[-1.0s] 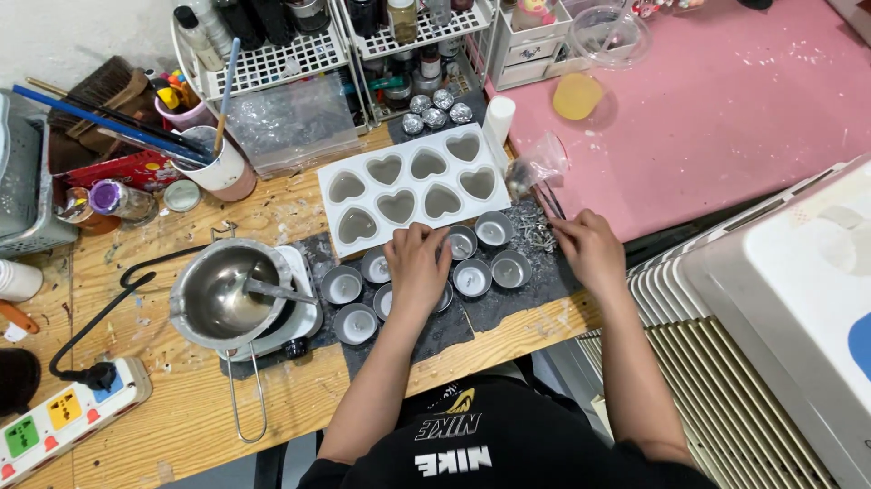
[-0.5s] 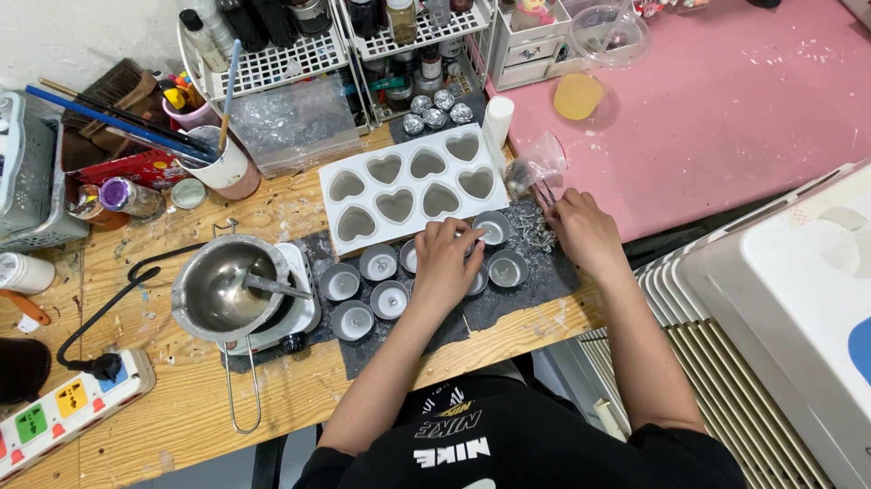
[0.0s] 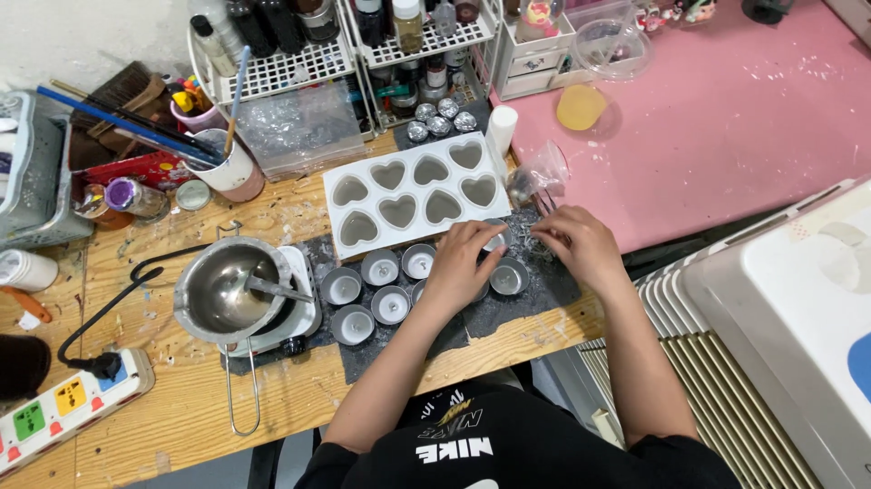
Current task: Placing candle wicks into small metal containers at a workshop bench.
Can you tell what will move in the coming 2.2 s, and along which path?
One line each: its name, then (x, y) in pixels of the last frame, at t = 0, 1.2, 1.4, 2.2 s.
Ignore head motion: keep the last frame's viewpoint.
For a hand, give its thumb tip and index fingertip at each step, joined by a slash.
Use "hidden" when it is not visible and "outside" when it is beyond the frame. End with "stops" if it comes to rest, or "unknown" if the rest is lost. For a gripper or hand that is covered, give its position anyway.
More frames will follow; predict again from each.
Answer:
small candle wick with metal base: (532, 232) (476, 227) (427, 217) (399, 213)
left hand: (503, 252)/(505, 229) (451, 252)/(445, 241) (436, 247)/(423, 243) (432, 247)/(416, 247)
right hand: (540, 237)/(542, 229) (488, 234)/(483, 224) (439, 218)/(435, 209) (408, 215)/(409, 213)

